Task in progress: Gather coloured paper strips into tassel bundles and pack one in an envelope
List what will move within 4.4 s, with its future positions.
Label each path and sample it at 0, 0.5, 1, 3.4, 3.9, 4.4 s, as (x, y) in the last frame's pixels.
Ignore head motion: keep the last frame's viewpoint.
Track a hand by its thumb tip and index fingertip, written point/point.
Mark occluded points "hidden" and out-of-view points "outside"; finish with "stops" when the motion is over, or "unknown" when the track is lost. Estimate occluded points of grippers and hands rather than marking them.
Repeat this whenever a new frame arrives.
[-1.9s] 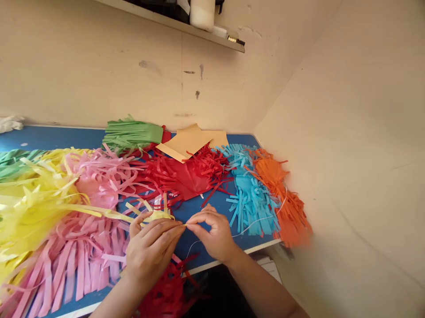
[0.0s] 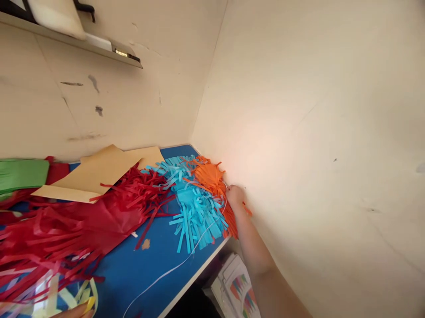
thin white string: (186, 260) (145, 298) outside hidden hidden hidden
right hand: (228, 185)/(229, 188) (149, 235)/(150, 238) outside unknown

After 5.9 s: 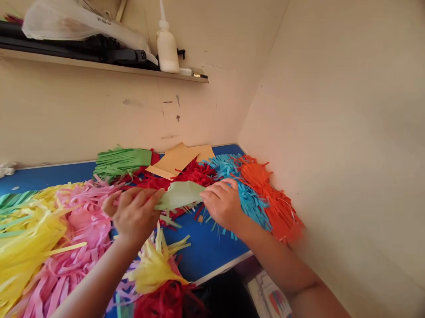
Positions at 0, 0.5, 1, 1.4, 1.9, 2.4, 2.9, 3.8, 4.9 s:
light green paper tassel: (181, 195) (188, 225) (197, 229) (192, 224) (188, 229) (188, 231) (190, 225) (185, 227) (186, 222)
left hand: (151, 200)/(160, 190) (178, 239)/(191, 225) (185, 243)/(193, 235) (188, 244)/(196, 238) (176, 227)/(176, 231) (176, 225)/(174, 232) (181, 235)/(182, 238) (175, 225)/(171, 235) (179, 223)/(178, 230)
right hand: (203, 193)/(201, 196) (196, 241)/(191, 238) unknown

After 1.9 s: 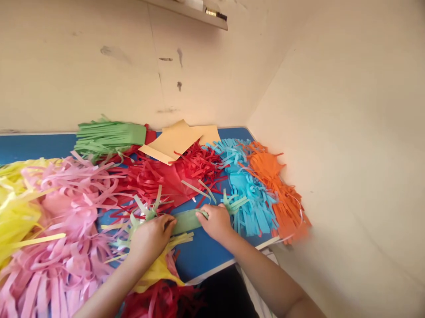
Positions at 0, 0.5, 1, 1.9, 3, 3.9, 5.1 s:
left hand: (172, 220)/(172, 223) (173, 217)/(170, 223) (178, 229)/(180, 232) (172, 218)/(167, 227) (177, 217)/(174, 223) (173, 221)/(170, 227) (177, 220)/(178, 221)
right hand: (197, 213)/(202, 218) (198, 213)/(202, 216) (200, 230)/(192, 222) (193, 212)/(198, 214) (188, 216)/(190, 214) (198, 211)/(202, 210) (192, 212)/(193, 215)

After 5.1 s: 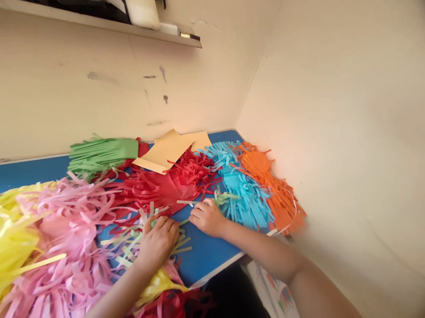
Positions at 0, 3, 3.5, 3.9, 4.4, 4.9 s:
light green paper tassel: (184, 222) (111, 300) (116, 292) (128, 286) (154, 268) (154, 274)
left hand: (176, 227)/(178, 228) (99, 261)/(106, 262) (109, 258)/(113, 261) (133, 255)/(137, 255) (164, 258)/(170, 253) (172, 265)/(169, 251)
right hand: (190, 218)/(192, 221) (158, 208)/(157, 211) (147, 216)/(148, 218) (144, 242)/(148, 237) (173, 251)/(170, 244) (170, 265)/(175, 255)

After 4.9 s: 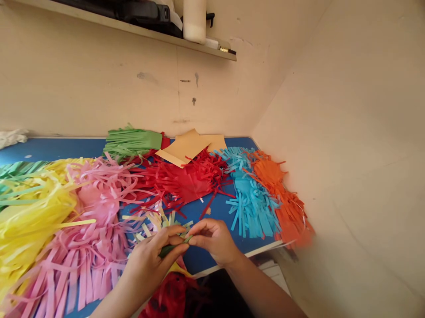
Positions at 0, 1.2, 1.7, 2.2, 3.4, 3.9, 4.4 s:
light green paper tassel: (171, 247) hidden hidden hidden outside (133, 293) (142, 302)
thin white string: hidden (278, 239) (278, 237) (248, 252) (290, 317) outside outside
multicoloured bunch of paper tassels: (169, 298) hidden hidden hidden outside (143, 314) outside
right hand: (185, 244)/(188, 238) (303, 201)/(298, 201) (305, 202)/(300, 204) (243, 227)/(240, 233) outside unknown

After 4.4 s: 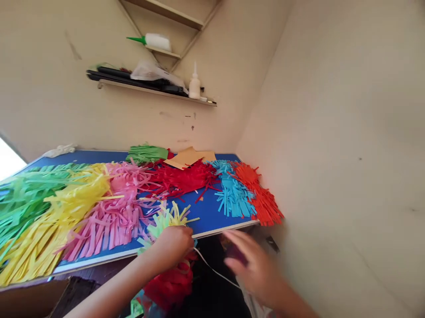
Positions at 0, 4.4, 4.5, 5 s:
thin white string: (214, 269) (225, 220) (222, 222) (221, 215)
multicoloured bunch of paper tassels: (166, 283) (203, 241) (202, 241) (214, 244)
left hand: (189, 247)/(184, 252) (162, 234)/(163, 235) (166, 232)/(166, 232) (208, 225)/(203, 217)

